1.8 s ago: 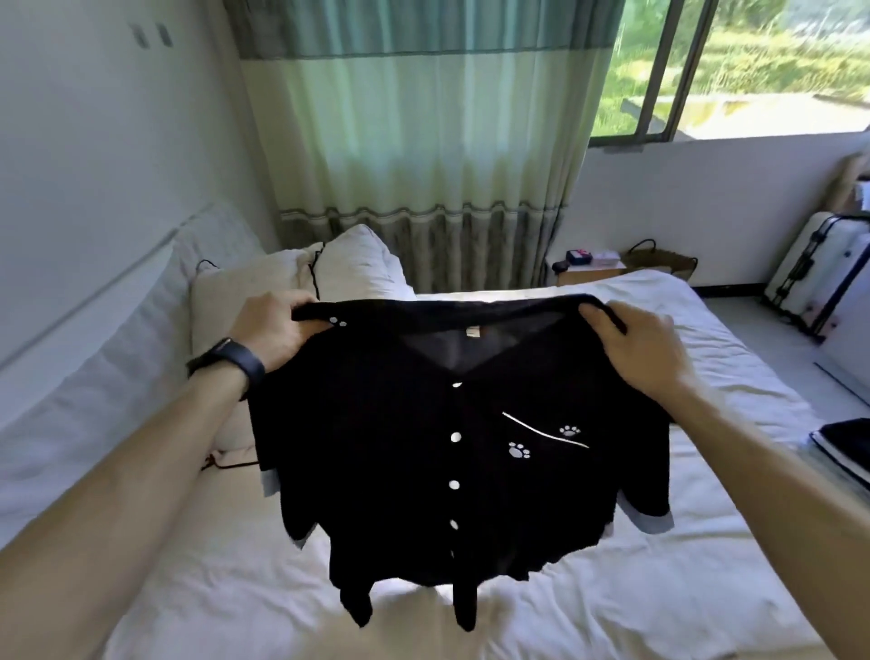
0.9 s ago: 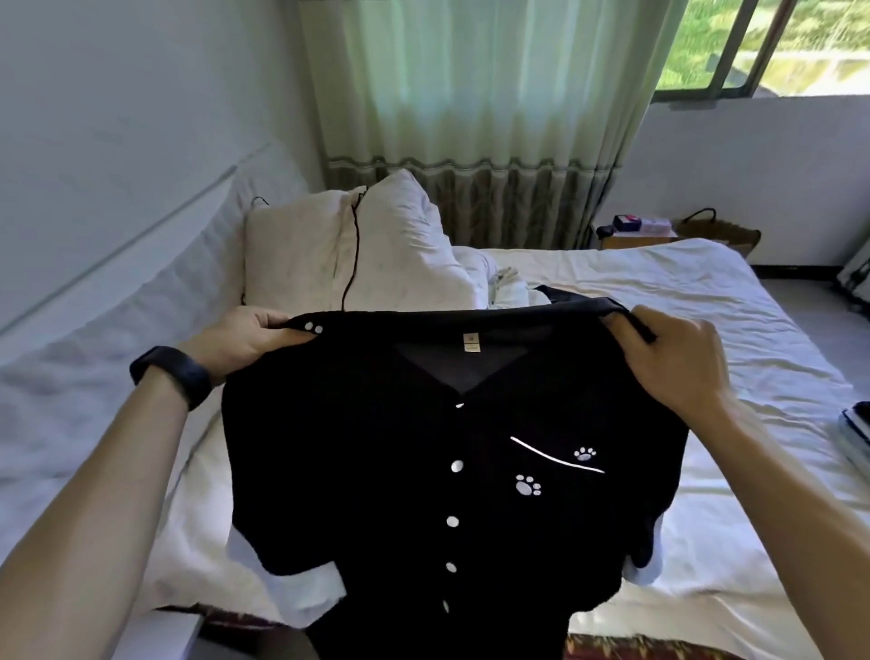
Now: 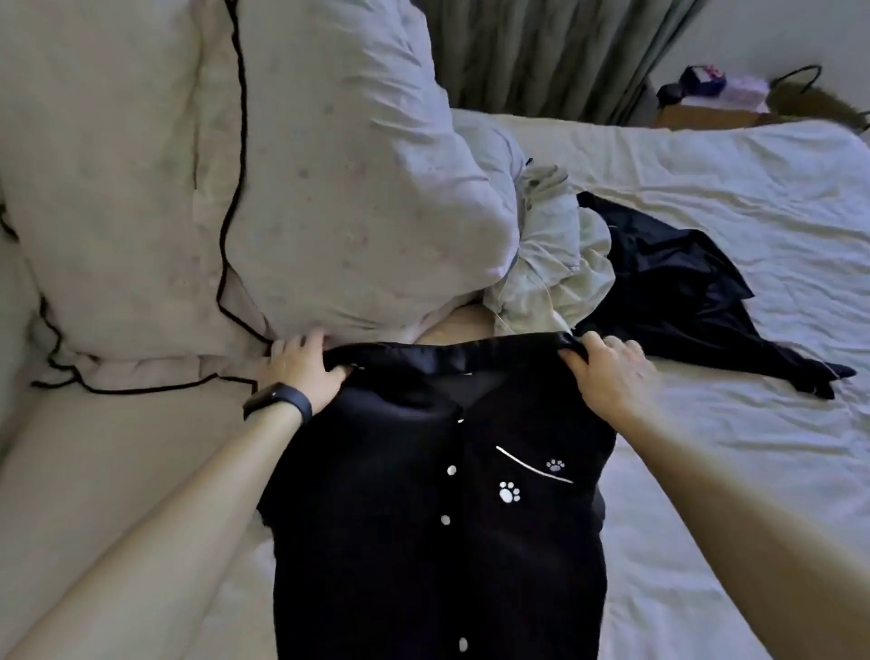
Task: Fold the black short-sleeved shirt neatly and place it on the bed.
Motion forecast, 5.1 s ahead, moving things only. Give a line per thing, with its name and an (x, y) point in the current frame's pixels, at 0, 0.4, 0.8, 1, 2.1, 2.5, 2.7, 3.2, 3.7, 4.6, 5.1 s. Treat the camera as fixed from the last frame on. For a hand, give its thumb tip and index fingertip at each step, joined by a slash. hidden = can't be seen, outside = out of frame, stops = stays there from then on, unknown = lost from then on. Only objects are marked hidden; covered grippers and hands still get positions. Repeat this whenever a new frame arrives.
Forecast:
black short-sleeved shirt: (446, 517) (456, 542) (459, 562) (462, 570) (463, 590) (462, 583) (457, 585) (462, 614) (470, 629) (461, 612) (462, 598)
left hand: (346, 365)/(329, 340) (402, 583)/(390, 537) outside outside outside outside outside outside outside (339, 642)/(326, 596) (331, 569)/(317, 532)
right hand: (561, 347)/(582, 350) (544, 596)/(581, 573) outside outside outside outside outside outside outside (531, 656)/(549, 609) (542, 576)/(561, 540)

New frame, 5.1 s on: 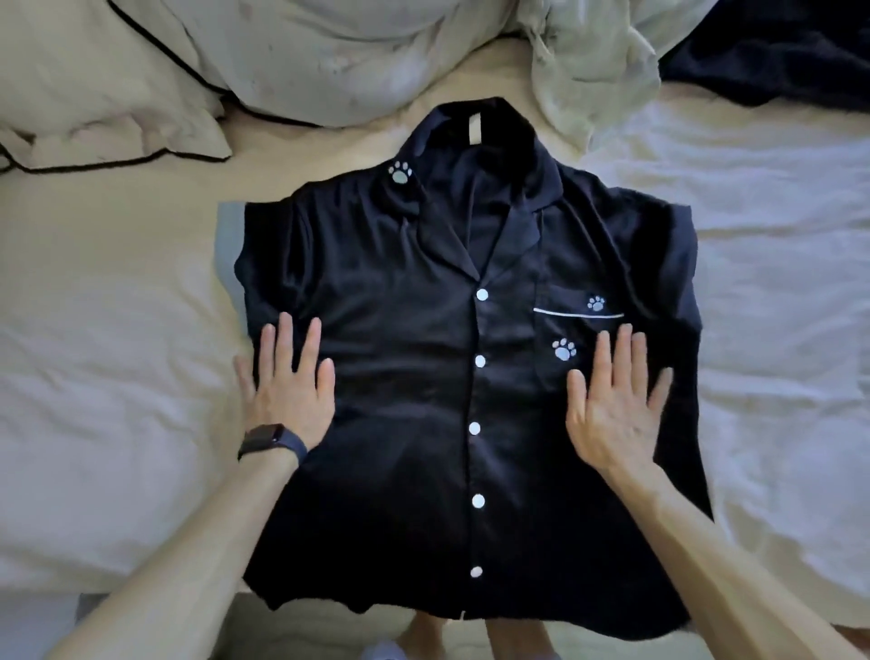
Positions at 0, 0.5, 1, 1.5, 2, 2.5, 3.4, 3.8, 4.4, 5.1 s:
black short-sleeved shirt: (476, 395) (478, 378) (515, 336) (548, 322) (565, 323) (604, 316) (602, 325) (595, 324) (585, 333) (606, 342)
left hand: (322, 361)/(306, 325) (439, 297)/(408, 265) (601, 283)/(595, 235) (602, 284)/(597, 236) (682, 243)/(653, 210) (765, 219)/(779, 220) (792, 225)/(717, 241) (697, 247)/(724, 261) (732, 302)/(723, 284) (696, 272)/(726, 275)
right hand: (577, 375)/(606, 339) (628, 283)/(652, 248) (785, 228)/(774, 238) (724, 256)/(726, 251) (783, 300)/(791, 285) (746, 313)/(763, 277) (789, 312)/(753, 333) (726, 364)/(718, 338) (708, 358)/(706, 354) (750, 313)/(735, 351)

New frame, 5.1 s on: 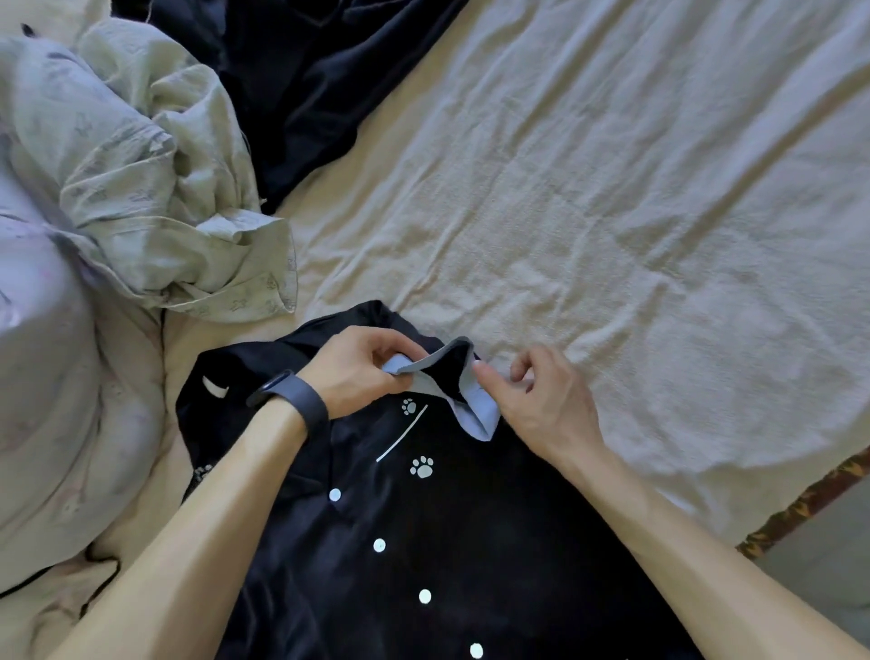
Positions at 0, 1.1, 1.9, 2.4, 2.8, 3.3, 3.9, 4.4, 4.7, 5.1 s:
black short-sleeved shirt: (394, 524) (393, 500) (374, 537) (364, 549) (360, 528) (367, 522) (342, 526) (360, 515) (364, 515) (371, 512)
left hand: (410, 379)/(429, 363) (470, 250)/(460, 245) (386, 409)/(345, 383) (279, 471)/(247, 451) (204, 481)/(197, 479) (193, 464)/(195, 471) (187, 427)/(189, 413) (198, 411)/(187, 411) (181, 417)/(191, 431) (183, 422)/(185, 415)
right hand: (477, 366)/(512, 382) (510, 342)/(531, 365) (393, 387)/(382, 348) (341, 392)/(322, 347) (317, 345)/(302, 304) (299, 322)/(311, 309) (220, 366)/(243, 327) (253, 340)/(260, 327) (261, 330)/(277, 336) (254, 330)/(264, 318)

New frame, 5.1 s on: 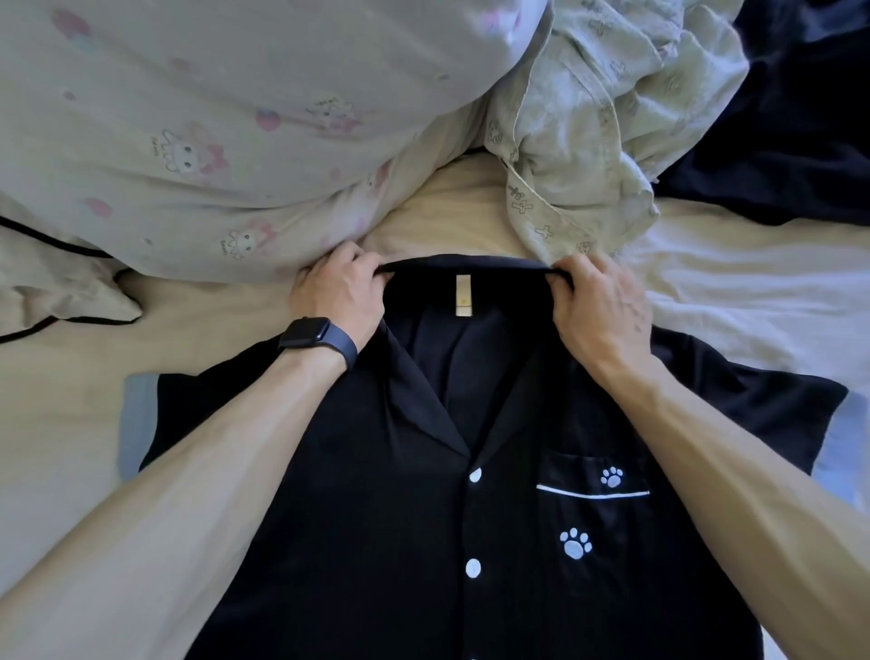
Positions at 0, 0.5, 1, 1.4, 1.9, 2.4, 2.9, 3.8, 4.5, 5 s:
black short-sleeved shirt: (472, 538) (468, 568) (468, 568) (392, 561) (381, 568) (340, 616) (457, 626) (381, 657) (446, 620) (564, 648)
left hand: (382, 269)/(377, 263) (366, 396)/(335, 342) (113, 458)/(80, 435) (77, 442)/(69, 461) (127, 519)/(97, 513) (63, 550)/(59, 549) outside/(261, 647) (190, 566)/(179, 497) (357, 544)/(358, 477) (792, 437)/(782, 368)
right hand: (555, 272)/(561, 270) (448, 421)/(476, 357) (297, 535)/(311, 467) (246, 418)/(279, 360) (124, 420)/(129, 373) (91, 408)/(84, 393) (390, 486)/(354, 444) (247, 421)/(282, 376) outside/(441, 598) (818, 549)/(811, 566)

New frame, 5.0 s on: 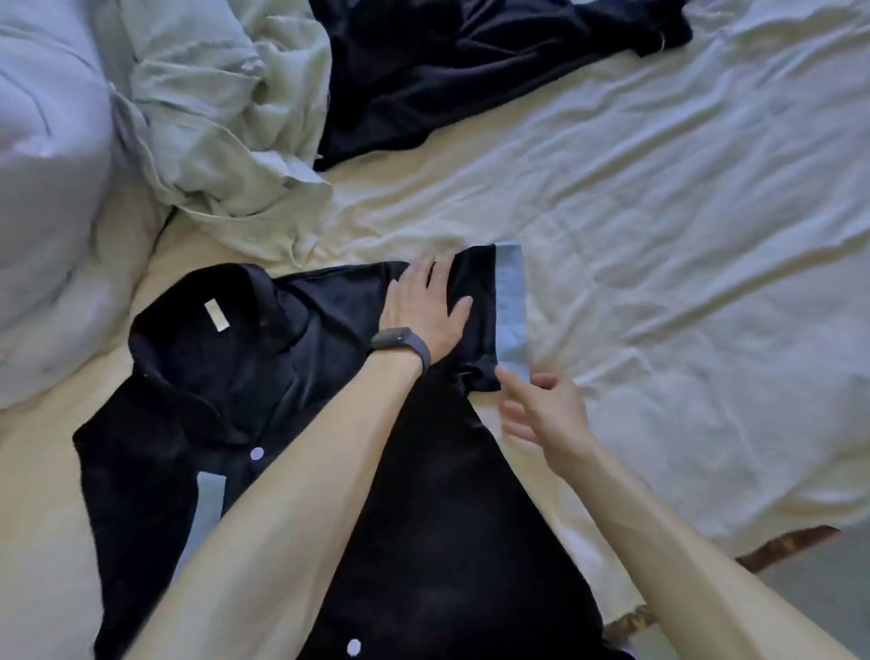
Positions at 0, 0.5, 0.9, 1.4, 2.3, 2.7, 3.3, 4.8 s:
black short-sleeved shirt: (333, 517) (376, 468) (342, 535) (320, 528) (323, 524) (320, 529) (322, 530) (283, 608)
left hand: (464, 297)/(445, 251) (504, 241)/(512, 239) (306, 391)/(334, 393) (344, 317)/(309, 302) (378, 387)/(358, 340) (386, 535)/(372, 482) outside outside
right hand: (498, 365)/(524, 377) (540, 348)/(539, 348) (441, 469)/(443, 458) (426, 406)/(427, 431) (425, 452)/(436, 447) (410, 469)/(405, 422) (517, 598)/(571, 555) (378, 622)/(390, 599)

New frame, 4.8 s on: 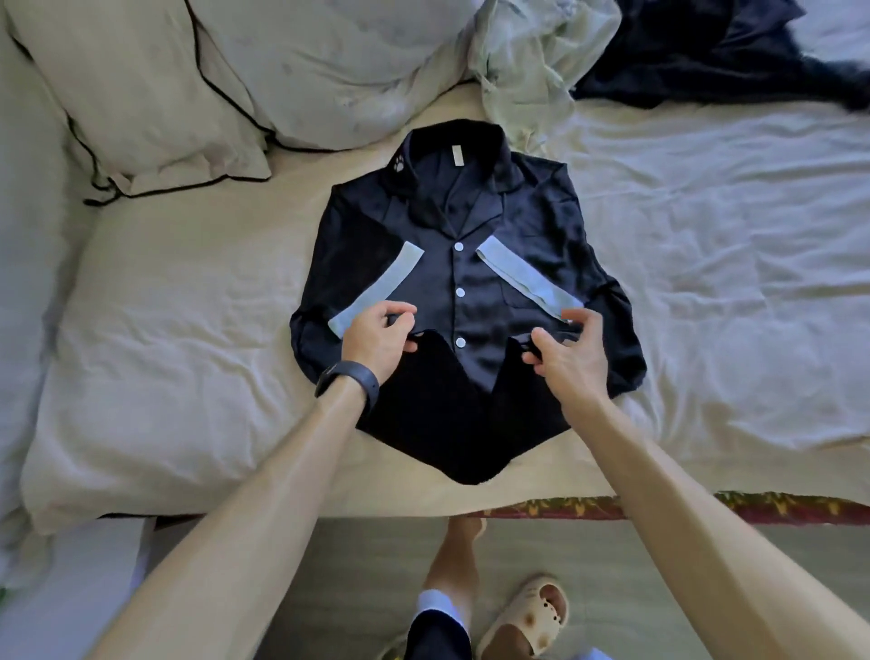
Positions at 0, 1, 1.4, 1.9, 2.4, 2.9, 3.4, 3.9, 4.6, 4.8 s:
black short-sleeved shirt: (462, 313) (465, 265) (466, 260) (468, 248) (466, 243) (459, 235) (462, 234) (471, 320) (470, 353) (473, 362)
left hand: (407, 315)/(415, 308) (315, 174)/(314, 176) (308, 165)/(303, 180) (317, 151)/(314, 174) (304, 240)/(300, 254) (292, 281)/(294, 327) (318, 298)/(318, 303) (305, 407)/(311, 421) (323, 300)/(288, 302) (325, 259)/(307, 269)
right hand: (540, 331)/(556, 319) (588, 160)/(587, 172) (589, 141)/(589, 153) (578, 132)/(591, 143) (600, 202)/(609, 211) (620, 260)/(640, 299) (579, 285)/(589, 290) (626, 376)/(641, 379) (603, 279)/(649, 279) (602, 233)/(626, 248)

